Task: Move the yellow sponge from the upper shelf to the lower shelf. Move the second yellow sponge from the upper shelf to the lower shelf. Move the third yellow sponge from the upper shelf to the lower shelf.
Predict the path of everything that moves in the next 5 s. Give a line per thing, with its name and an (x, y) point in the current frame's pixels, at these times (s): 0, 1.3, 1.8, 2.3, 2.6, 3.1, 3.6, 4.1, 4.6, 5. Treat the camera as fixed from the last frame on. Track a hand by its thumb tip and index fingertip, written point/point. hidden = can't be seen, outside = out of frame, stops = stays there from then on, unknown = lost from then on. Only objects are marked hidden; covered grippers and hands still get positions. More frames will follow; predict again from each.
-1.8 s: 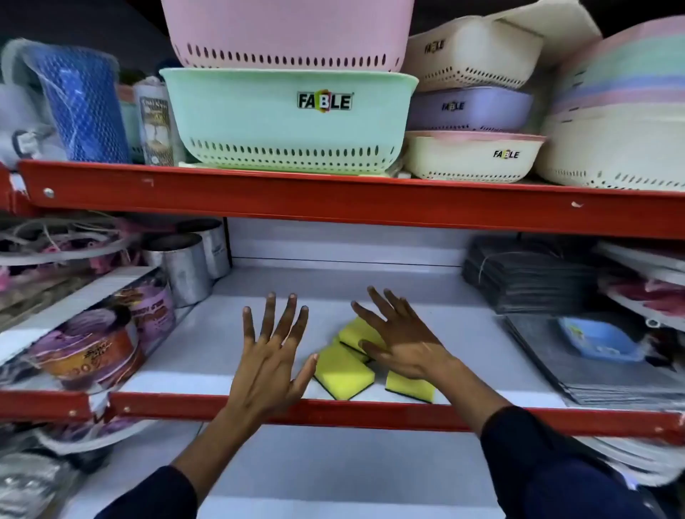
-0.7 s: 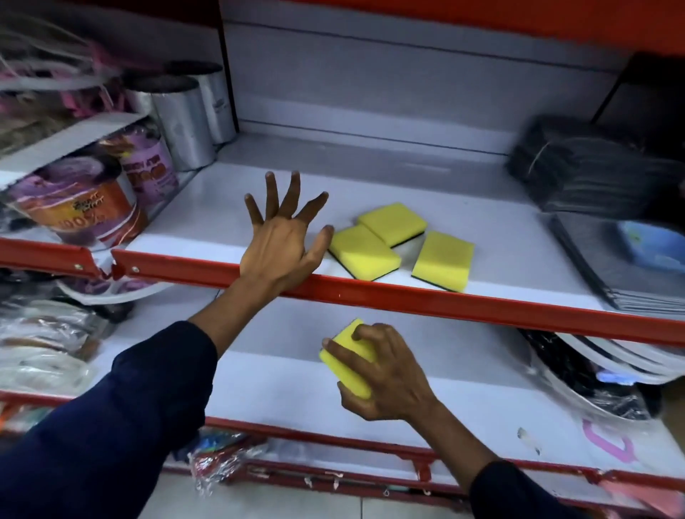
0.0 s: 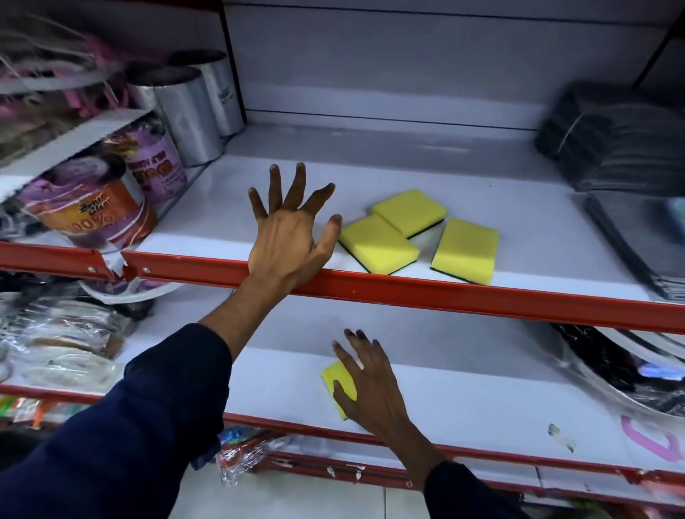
yellow sponge: (378, 245) (378, 223) (411, 342) (389, 382) (394, 385) stops
yellow sponge: (466, 251) (466, 251) (466, 251) (466, 251) (466, 251) (466, 251) (469, 227) (470, 363) (441, 386) (444, 398)
right hand: (335, 380)/(335, 341) (364, 224)/(370, 195) (389, 357)/(388, 332) (376, 387)/(380, 372) (374, 367)/(379, 337) (430, 246)/(453, 218) (437, 235)/(459, 192) (448, 375)/(451, 339) (426, 390)/(431, 367) (437, 364)/(439, 336)

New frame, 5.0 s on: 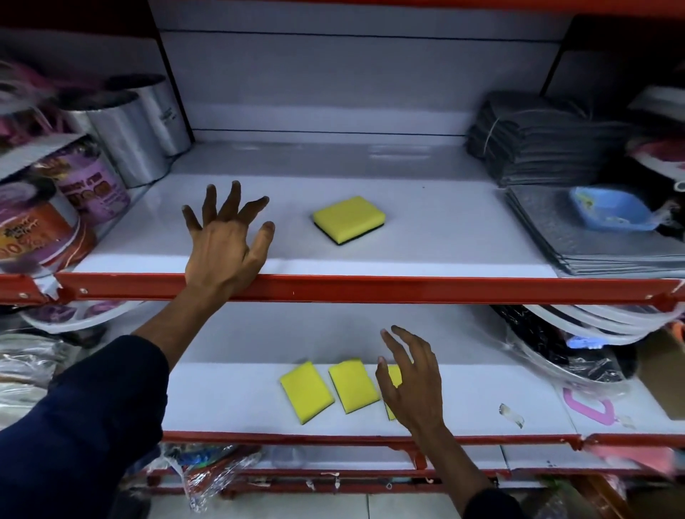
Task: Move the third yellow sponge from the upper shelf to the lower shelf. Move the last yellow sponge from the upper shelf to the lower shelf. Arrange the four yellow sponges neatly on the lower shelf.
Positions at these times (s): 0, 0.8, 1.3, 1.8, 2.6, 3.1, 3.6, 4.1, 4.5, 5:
yellow sponge: (354, 385) (354, 385) (354, 385) (354, 385) (354, 385) (354, 385) (354, 385) (354, 385) (356, 398) (365, 409)
yellow sponge: (400, 390) (400, 390) (400, 390) (400, 390) (400, 390) (406, 389) (401, 410) stops
yellow sponge: (349, 218) (340, 214) (400, 249) (449, 373) (440, 389) (442, 392) (437, 409) stops
left hand: (268, 223)/(264, 197) (269, 225)/(264, 196) (271, 227)/(268, 200) (277, 233)/(275, 207) (404, 383)/(404, 349) (406, 399)/(404, 370) (400, 422)/(404, 390) (384, 402)/(383, 378) (352, 409)/(356, 381) (363, 430)/(362, 400)
right hand: (382, 356)/(384, 329) (315, 230)/(344, 189) (381, 289)/(389, 208) (452, 408)/(429, 345) (448, 393)/(438, 365) (448, 404)/(433, 372) (438, 422)/(426, 393) (433, 418)/(424, 389) (422, 423)/(411, 395) (421, 425)/(410, 395)

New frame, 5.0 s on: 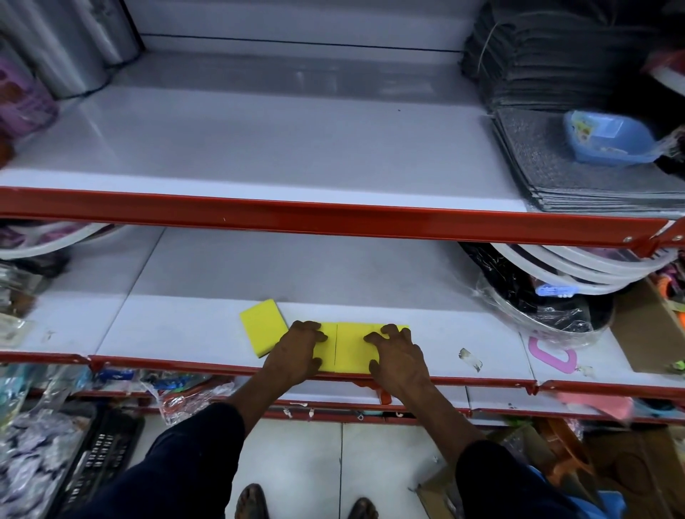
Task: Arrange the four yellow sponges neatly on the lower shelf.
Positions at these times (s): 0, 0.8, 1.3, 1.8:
yellow sponge: (264, 326) (274, 340) (280, 343) (282, 343)
left hand: (316, 366)/(319, 338) (266, 364)/(278, 337) (272, 366)/(286, 339) (274, 362)/(290, 336)
right hand: (374, 364)/(367, 336) (360, 364)/(361, 335) stops

